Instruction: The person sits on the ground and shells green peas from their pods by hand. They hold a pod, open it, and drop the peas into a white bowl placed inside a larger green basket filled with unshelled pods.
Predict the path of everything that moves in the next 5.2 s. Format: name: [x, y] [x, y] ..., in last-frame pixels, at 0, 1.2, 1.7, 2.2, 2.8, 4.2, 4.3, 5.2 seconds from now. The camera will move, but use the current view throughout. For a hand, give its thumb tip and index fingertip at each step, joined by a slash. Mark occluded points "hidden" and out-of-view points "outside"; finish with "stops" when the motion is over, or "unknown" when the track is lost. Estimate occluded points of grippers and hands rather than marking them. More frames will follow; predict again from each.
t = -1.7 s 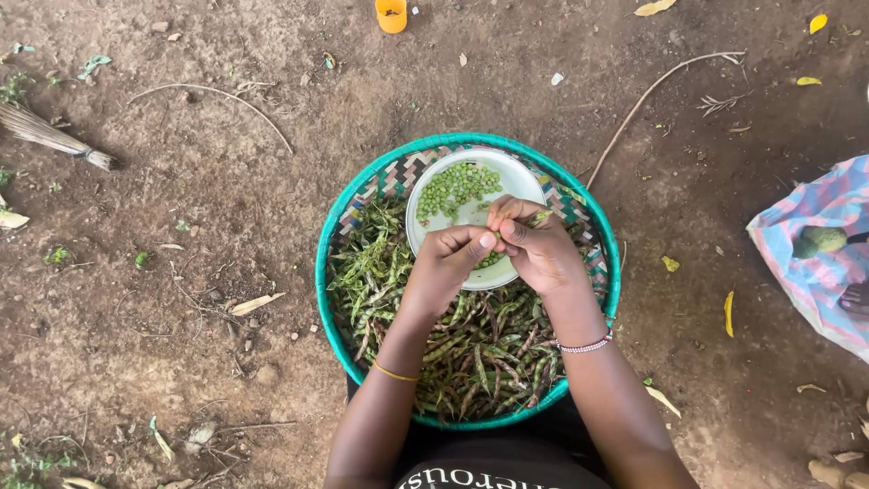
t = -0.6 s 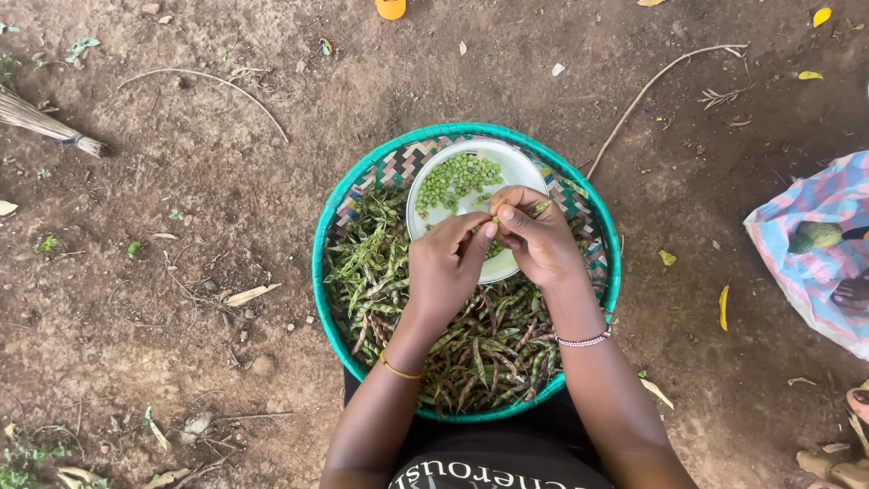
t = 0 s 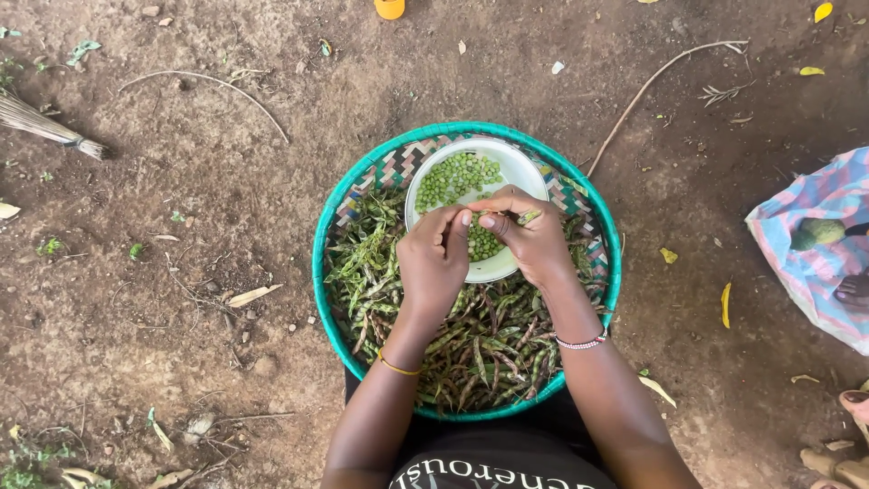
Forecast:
handful of green pea pods: [530, 216] [526, 214] [528, 215] [528, 219] [524, 218] [528, 217] [530, 216] [506, 229]
left hand: [463, 211]/[470, 209] [477, 218]/[470, 227] [474, 214]/[481, 253] [475, 210]/[479, 252] [480, 218]/[479, 218] [466, 210]/[468, 246] [460, 209]/[465, 244] [448, 205]/[462, 237]
right hand: [475, 213]/[471, 199] [484, 217]/[481, 208] [475, 231]/[479, 221] [481, 224]/[482, 219] [486, 229]/[488, 223] [486, 213]/[480, 209] [491, 214]/[484, 211] [466, 226]/[463, 220]

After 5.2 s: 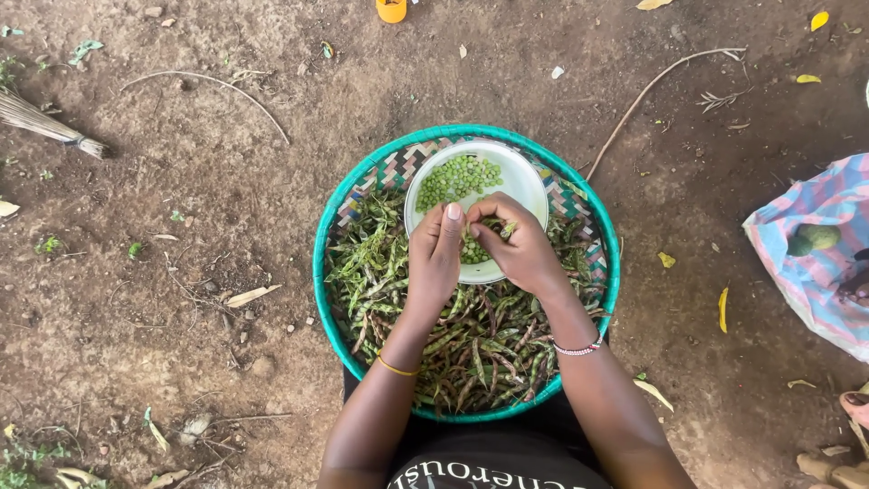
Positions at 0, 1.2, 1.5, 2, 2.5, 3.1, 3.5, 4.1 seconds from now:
green pea pod: [467, 224] [484, 223] [486, 219] [487, 221] [475, 238] hidden hidden hidden
handful of green pea pods: [506, 230] [522, 217] [524, 219] [538, 211] [530, 222] [538, 224] [556, 217] [554, 219]
left hand: [450, 205]/[463, 237] [474, 211]/[484, 221] [476, 211]/[489, 223] [487, 228]/[482, 202] [433, 201]/[495, 211] [414, 216]/[439, 209] [445, 241]/[451, 239] [470, 210]/[479, 218]
right hand: [466, 226]/[464, 220] [484, 220]/[494, 216] [488, 217]/[497, 216] [499, 215]/[511, 205] [479, 221]/[481, 222] [557, 192]/[517, 196] [579, 175]/[542, 185] [569, 175]/[536, 186]

